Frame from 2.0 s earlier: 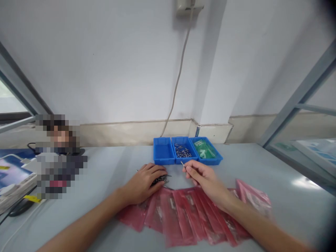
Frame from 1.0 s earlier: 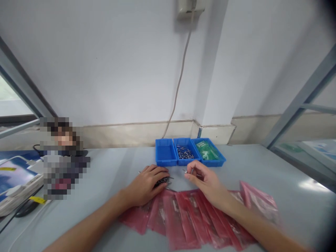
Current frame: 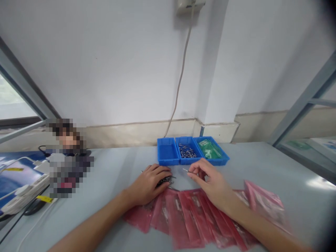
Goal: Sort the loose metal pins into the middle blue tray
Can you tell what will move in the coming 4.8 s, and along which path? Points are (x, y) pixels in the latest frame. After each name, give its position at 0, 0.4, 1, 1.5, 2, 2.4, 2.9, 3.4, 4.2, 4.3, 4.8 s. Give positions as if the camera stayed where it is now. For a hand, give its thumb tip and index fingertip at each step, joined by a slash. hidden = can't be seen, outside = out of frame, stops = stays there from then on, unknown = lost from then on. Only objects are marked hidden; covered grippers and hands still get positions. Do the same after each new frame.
small bunch of metal pins: (187, 171) (188, 166) (188, 167) (190, 161) hidden hidden hidden hidden hidden hidden hidden
small bunch of metal pins: hidden hidden hidden hidden hidden hidden hidden (172, 184) (181, 178) stops
right hand: (189, 172)/(190, 174) (190, 165)/(189, 173) (190, 169)/(188, 171) (192, 162)/(194, 171) (189, 166)/(184, 164) (183, 188)/(174, 188) (182, 190)/(173, 192) (180, 194)/(171, 193) (185, 181)/(180, 183) (187, 180)/(182, 183) (187, 179)/(184, 181)

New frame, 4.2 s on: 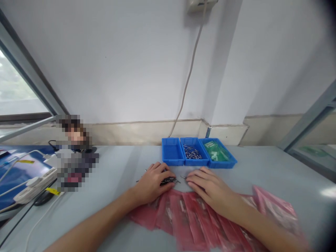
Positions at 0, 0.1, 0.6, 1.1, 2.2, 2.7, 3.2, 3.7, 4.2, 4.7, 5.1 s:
small bunch of metal pins: (186, 179) (186, 179) (188, 179) (190, 179) (194, 171) (195, 168) (194, 167) (194, 168) (193, 171) (194, 167) (196, 169)
right hand: (190, 182)/(185, 184) (192, 181)/(186, 184) (192, 180)/(189, 182) (194, 179)/(192, 181) (197, 171)/(195, 174) (197, 166)/(193, 171) (196, 167)/(192, 171) (196, 166)/(194, 171) (194, 172)/(196, 174) (198, 167)/(194, 173) (198, 168)/(196, 171)

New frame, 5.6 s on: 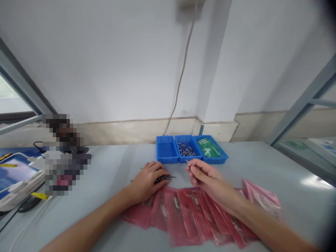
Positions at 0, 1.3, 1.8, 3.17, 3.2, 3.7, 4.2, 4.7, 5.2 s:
thin metal pin: hidden hidden hidden (182, 174) (182, 174) (186, 168) (190, 167) (189, 165) (189, 168)
left hand: (168, 181)/(171, 178) (167, 181)/(170, 178) (168, 180)/(166, 175) (167, 180)/(168, 178) (167, 180)/(168, 178) (167, 180)/(169, 177) (167, 179)/(170, 177) (166, 179)/(173, 164) (165, 178)/(172, 165)
right hand: (190, 165)/(187, 171) (186, 168)/(191, 173) (189, 160)/(186, 159) (190, 172)/(185, 171) (190, 172)/(184, 170) (189, 169)/(187, 171) (190, 165)/(191, 168) (192, 166)/(192, 167) (191, 169)/(190, 171)

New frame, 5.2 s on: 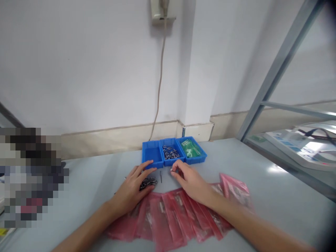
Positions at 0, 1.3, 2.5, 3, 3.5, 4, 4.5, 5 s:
thin metal pin: (172, 170) (170, 167) (173, 162) (169, 170) (169, 169) (168, 167) hidden hidden
left hand: (151, 184)/(157, 169) (154, 187)/(160, 180) (153, 186)/(158, 180) (153, 186)/(159, 180) (154, 186)/(159, 180) (153, 186)/(158, 180) (153, 187)/(157, 176) (154, 186)/(157, 180)
right hand: (174, 171)/(174, 173) (173, 166)/(170, 169) (174, 164)/(174, 169) (174, 170)/(172, 173) (171, 171)/(169, 176) (170, 168)/(170, 175) (177, 156)/(176, 161) (165, 191)/(157, 190)

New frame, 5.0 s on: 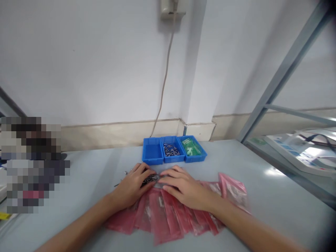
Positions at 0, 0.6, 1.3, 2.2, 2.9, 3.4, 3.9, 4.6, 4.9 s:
small bunch of metal pins: hidden hidden (158, 182) (169, 178) (171, 163) (170, 163) (174, 159) (171, 164) (173, 159)
right hand: (165, 187)/(157, 185) (166, 188)/(156, 183) (162, 196)/(156, 189) (169, 178)/(170, 179) (176, 163)/(171, 165) (174, 165)/(171, 168) (175, 162)/(174, 161) (172, 164)/(173, 167) (176, 160)/(173, 165)

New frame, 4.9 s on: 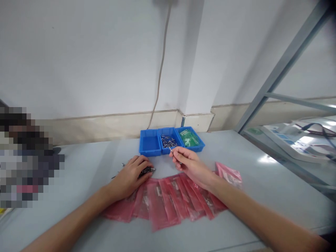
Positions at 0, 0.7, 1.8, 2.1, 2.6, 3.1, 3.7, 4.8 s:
small bunch of metal pins: (171, 150) (169, 151) (170, 151) (167, 158) (168, 154) (169, 155) (165, 164) (168, 162)
right hand: (173, 151)/(171, 156) (171, 153)/(173, 156) (172, 153)/(171, 155) (171, 160)/(171, 160) (170, 155)/(169, 159) (170, 156)/(171, 159) (169, 163)/(169, 167) (172, 162)/(172, 165)

